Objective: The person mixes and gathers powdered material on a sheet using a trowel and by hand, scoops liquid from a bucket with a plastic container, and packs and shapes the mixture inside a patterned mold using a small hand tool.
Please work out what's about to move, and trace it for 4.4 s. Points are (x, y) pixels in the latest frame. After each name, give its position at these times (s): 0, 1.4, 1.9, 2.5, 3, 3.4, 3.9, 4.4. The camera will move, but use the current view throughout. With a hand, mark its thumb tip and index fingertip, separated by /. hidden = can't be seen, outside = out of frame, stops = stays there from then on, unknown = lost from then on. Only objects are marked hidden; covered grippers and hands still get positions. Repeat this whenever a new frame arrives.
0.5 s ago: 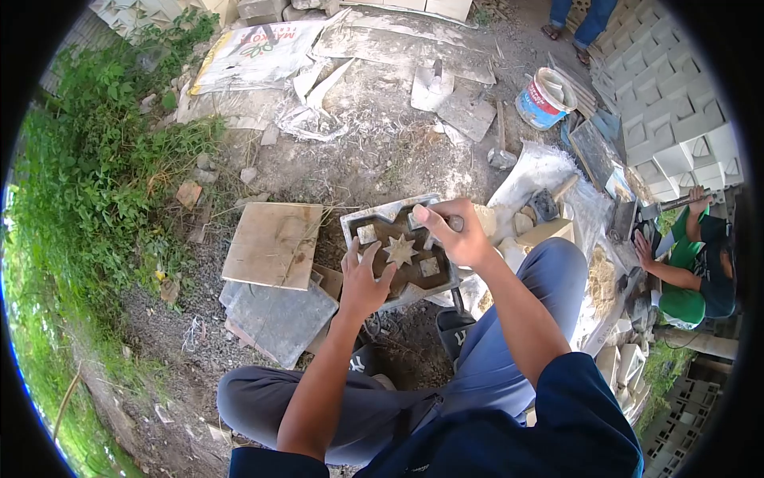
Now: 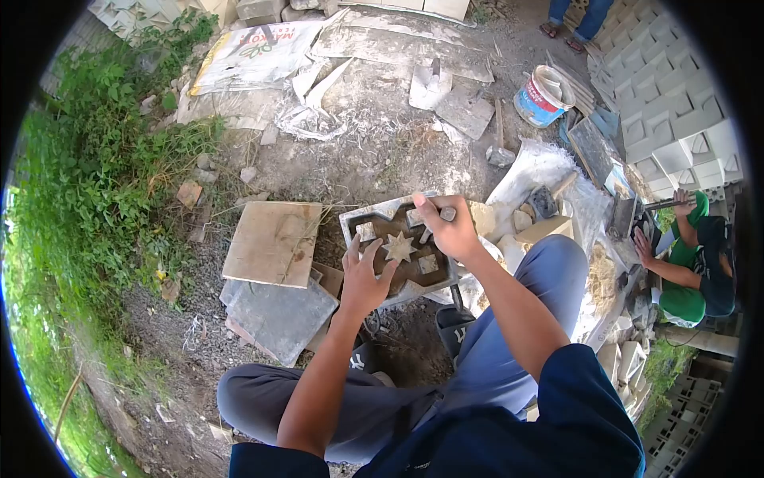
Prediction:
small metal tamping bar: (439, 221) (445, 228) (437, 224) (432, 231) (436, 228) (436, 234) (464, 194) (424, 200)
right hand: (416, 197)/(418, 212) (427, 213)/(438, 224) (417, 217)/(428, 224) (418, 227)/(426, 223) (425, 224)/(434, 226) (415, 229)/(424, 227) (435, 181)/(442, 206) (406, 191)/(415, 203)

